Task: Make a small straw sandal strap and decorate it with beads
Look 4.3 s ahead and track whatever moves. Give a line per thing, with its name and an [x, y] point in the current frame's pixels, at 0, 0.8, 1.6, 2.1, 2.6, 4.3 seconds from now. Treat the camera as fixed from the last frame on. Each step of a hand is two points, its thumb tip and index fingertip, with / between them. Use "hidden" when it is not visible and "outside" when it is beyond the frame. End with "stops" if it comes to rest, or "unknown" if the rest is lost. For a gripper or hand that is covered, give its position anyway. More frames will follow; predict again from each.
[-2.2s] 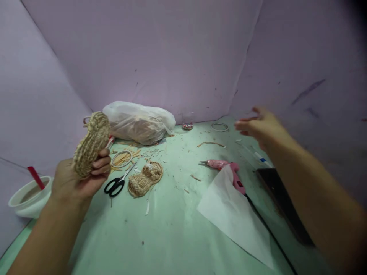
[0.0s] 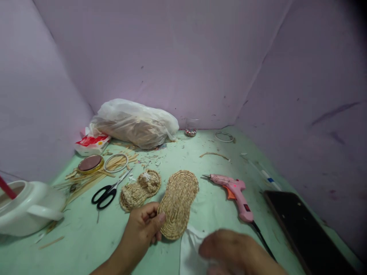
pink hot glue gun: [234, 189] [246, 185] [235, 199] [236, 199] [240, 198] [247, 199]
white tissue sheet: [195, 252] [207, 254] stops
left hand: [170, 213]/[163, 226] [166, 209]/[162, 221] [166, 210]/[163, 220] [165, 209]/[163, 220] stops
right hand: [214, 241]/[206, 238] [245, 200]/[236, 192] [240, 220]/[227, 203] [240, 220]/[227, 206] [242, 220]/[235, 217] [246, 221]/[243, 222]

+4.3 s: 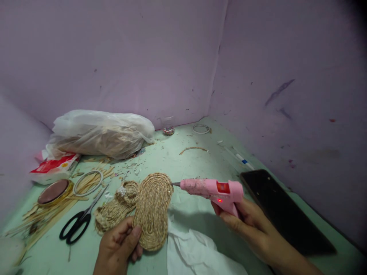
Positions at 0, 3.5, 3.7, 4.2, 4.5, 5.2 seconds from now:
plain woven straw sandal: [153, 211] [154, 215] [156, 212] [147, 204] [156, 200] [159, 193]
pink hot glue gun: [217, 192] hidden hidden [210, 165] [209, 167] [211, 170]
left hand: [142, 225]/[140, 239] [146, 235]/[152, 243] [144, 233]/[149, 240] [149, 222]/[153, 213] [154, 221]/[162, 209] [158, 218]/[171, 200]

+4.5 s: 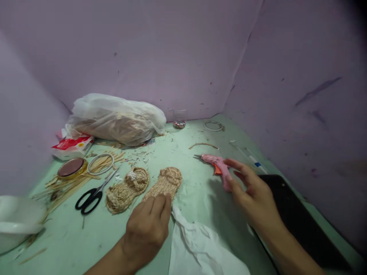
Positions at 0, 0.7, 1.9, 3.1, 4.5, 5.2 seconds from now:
plain woven straw sandal: [164, 188] [166, 182] [166, 198] [154, 179] [145, 184] [171, 204]
white tissue sheet: [202, 247] [202, 247] [189, 247] [196, 255] [204, 247] [203, 238]
left hand: [161, 207]/[169, 197] [164, 205]/[177, 191] [154, 197]/[148, 210] [157, 192]/[151, 186] [146, 183]/[149, 183] [159, 201]/[153, 211]
right hand: [226, 174]/[224, 161] [194, 186]/[183, 162] [181, 199]/[179, 202] [217, 243]/[206, 250] [203, 228]/[208, 241] [197, 191]/[199, 178]

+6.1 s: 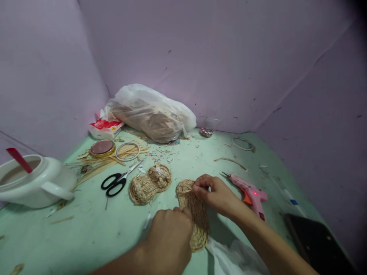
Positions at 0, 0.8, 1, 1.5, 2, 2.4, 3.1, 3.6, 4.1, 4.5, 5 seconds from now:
left hand: [177, 235]/[183, 225] [175, 237]/[184, 223] [174, 237]/[184, 224] [173, 236]/[183, 222] [177, 224]/[181, 223] [177, 204]/[176, 204] [174, 214]/[171, 220] [160, 183]/[153, 192] [171, 194]/[161, 212] [187, 253]/[175, 233] [188, 249]/[177, 232]
right hand: [195, 188]/[195, 194] [196, 188]/[196, 195] [197, 181]/[195, 190] [196, 189]/[196, 194] [204, 184]/[200, 177] [210, 201]/[207, 198] [220, 195]/[216, 188] [229, 193]/[225, 180] [219, 203]/[214, 197] [216, 249]/[212, 242] [214, 255]/[217, 261]

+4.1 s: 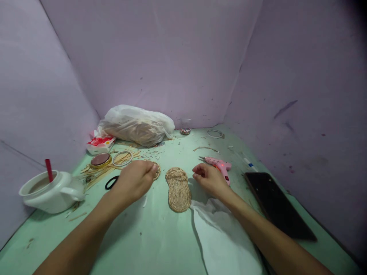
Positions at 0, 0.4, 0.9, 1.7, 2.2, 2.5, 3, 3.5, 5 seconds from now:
left hand: [155, 170]/[151, 184] [175, 210]/[168, 204] [176, 209]/[170, 204] [166, 206]/[167, 209] [149, 158]/[146, 166] [177, 189]/[175, 203] [162, 186]/[158, 193] [168, 189]/[166, 198] [169, 187]/[170, 190]
right hand: [196, 176]/[193, 174] [194, 203]/[192, 201] [197, 212]/[200, 215] [195, 202]/[195, 204] [207, 178]/[210, 186] [187, 194]/[189, 202] [206, 174]/[205, 174] [205, 172]/[205, 171] [194, 185]/[198, 191]

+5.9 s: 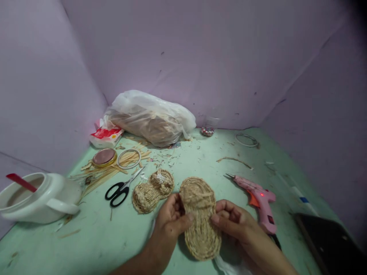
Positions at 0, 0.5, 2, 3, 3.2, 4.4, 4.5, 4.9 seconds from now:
plain woven straw sandal: [200, 218] [204, 227] [198, 222] stops
pink hot glue gun: [257, 194] [257, 194] [269, 234] [261, 234] [259, 233] [259, 233] [262, 232] [264, 234]
left hand: [193, 214]/[189, 203] [201, 223]/[199, 206] [200, 217]/[194, 203] [199, 220]/[194, 205] [200, 219]/[195, 205] [199, 217]/[194, 204] stops

